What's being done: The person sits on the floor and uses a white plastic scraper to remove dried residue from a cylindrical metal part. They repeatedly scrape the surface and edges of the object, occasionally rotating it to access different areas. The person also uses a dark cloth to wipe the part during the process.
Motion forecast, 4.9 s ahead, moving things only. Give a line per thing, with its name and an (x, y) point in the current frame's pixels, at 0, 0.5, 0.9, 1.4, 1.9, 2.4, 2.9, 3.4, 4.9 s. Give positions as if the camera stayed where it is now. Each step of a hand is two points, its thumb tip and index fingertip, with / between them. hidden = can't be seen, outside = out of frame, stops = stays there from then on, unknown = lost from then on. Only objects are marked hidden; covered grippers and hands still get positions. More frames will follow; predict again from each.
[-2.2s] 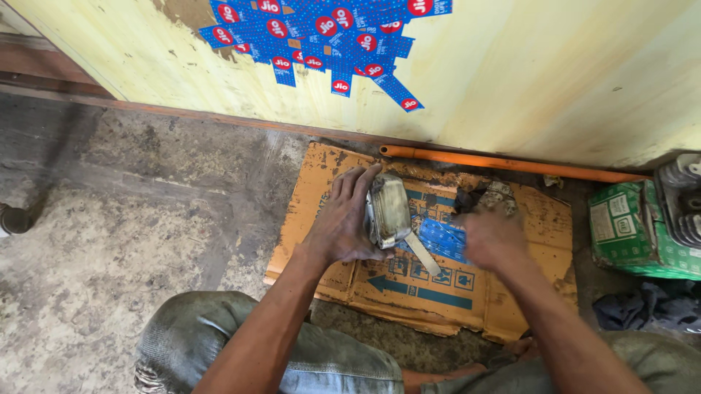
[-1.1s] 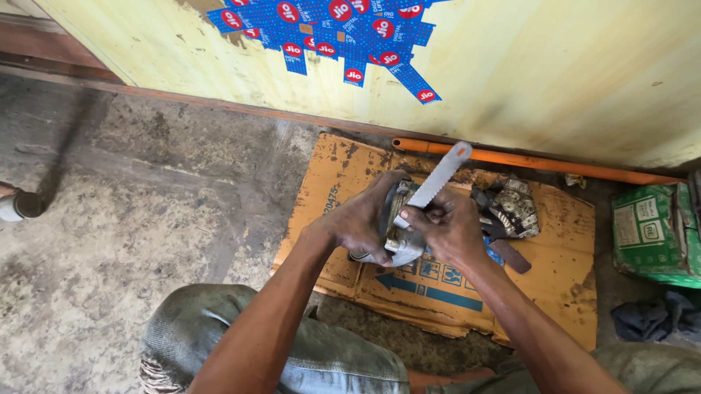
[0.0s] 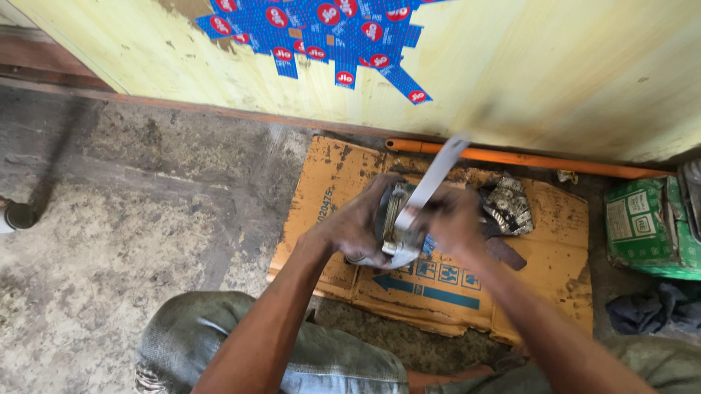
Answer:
flat whitish scraper blade: (433, 182) (423, 186) (447, 166) (446, 167) (461, 160) (437, 188) (429, 190) (431, 187) (447, 205)
right hand: (413, 211)/(411, 202) (412, 218)/(410, 205) (417, 200)/(416, 196) (417, 204)/(415, 202) (427, 199)/(428, 192) (405, 214)/(409, 208) (404, 216)/(404, 215) (404, 213)/(407, 212) (410, 219)/(408, 219)

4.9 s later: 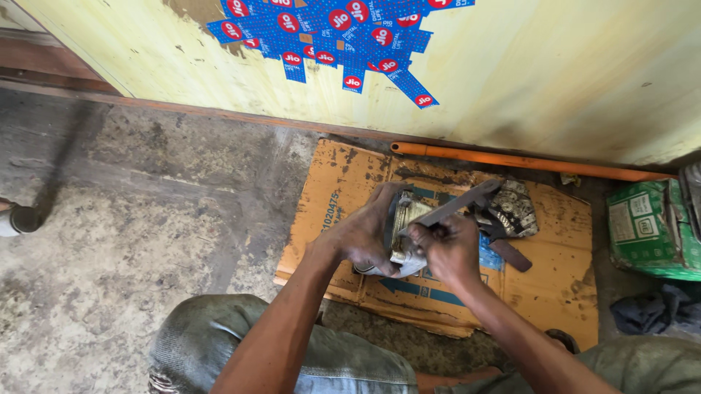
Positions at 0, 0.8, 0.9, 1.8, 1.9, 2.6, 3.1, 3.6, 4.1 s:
grey metal engine cover: (405, 232) (402, 205) (403, 203) (402, 198) (398, 196) (417, 206) (443, 226) (444, 225) (441, 221)
flat whitish scraper blade: (451, 207) (471, 191) (470, 194) (461, 204) (471, 196) (479, 263) (448, 268) (449, 265) (442, 262)
left hand: (393, 276)/(404, 182) (399, 256)/(388, 171) (404, 256)/(387, 174) (406, 250)/(389, 171) (413, 255)/(381, 172) (433, 277)/(462, 216) (425, 258)/(459, 200) (418, 248)/(452, 197) (417, 247)/(440, 198)
right hand: (414, 221)/(412, 220) (448, 192)/(436, 194) (447, 194)/(437, 186) (439, 221)/(435, 214) (455, 212)/(444, 203) (465, 274)/(456, 261) (455, 281)/(445, 268) stops

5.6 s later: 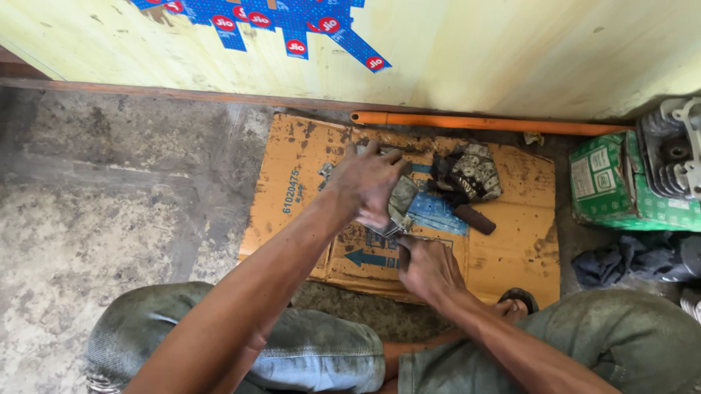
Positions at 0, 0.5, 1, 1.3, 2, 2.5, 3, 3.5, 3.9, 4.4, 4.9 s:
grey metal engine cover: (395, 198) (397, 197) (395, 196) (383, 195) (343, 184) (344, 183) (342, 182) (345, 180) (341, 179) stops
flat whitish scraper blade: (402, 235) (401, 233) (403, 235) (416, 223) (393, 207) (392, 211) (392, 199) (392, 194) (392, 201) (395, 197) (389, 199)
left hand: (371, 223)/(398, 169) (373, 219)/(397, 169) (365, 217)/(391, 170) (356, 219)/(384, 168) (312, 212)/(319, 157) (317, 211)/(323, 154) (319, 206)/(318, 155) (321, 206)/(319, 156) (322, 205)/(313, 156) stops
right hand: (404, 249)/(398, 240) (403, 250)/(397, 237) (403, 247)/(398, 236) (406, 231)/(404, 218) (400, 222)/(395, 206) (393, 225)/(390, 209) (399, 220)/(393, 199) (389, 210)/(394, 190) (400, 217)/(398, 203) (399, 220)/(399, 200) (385, 209)/(395, 194)

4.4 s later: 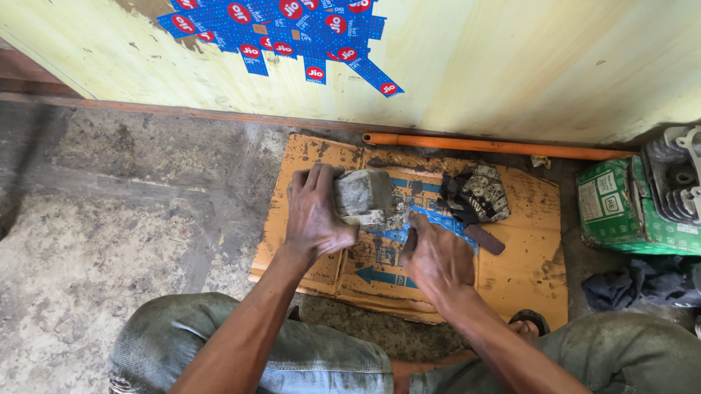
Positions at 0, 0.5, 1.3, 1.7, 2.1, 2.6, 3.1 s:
right hand: (416, 239)/(416, 219) (402, 228)/(411, 213) (411, 223)/(412, 222) (401, 223)/(397, 216) (415, 219)/(412, 217) (416, 220)/(414, 226) (416, 218)/(417, 215)

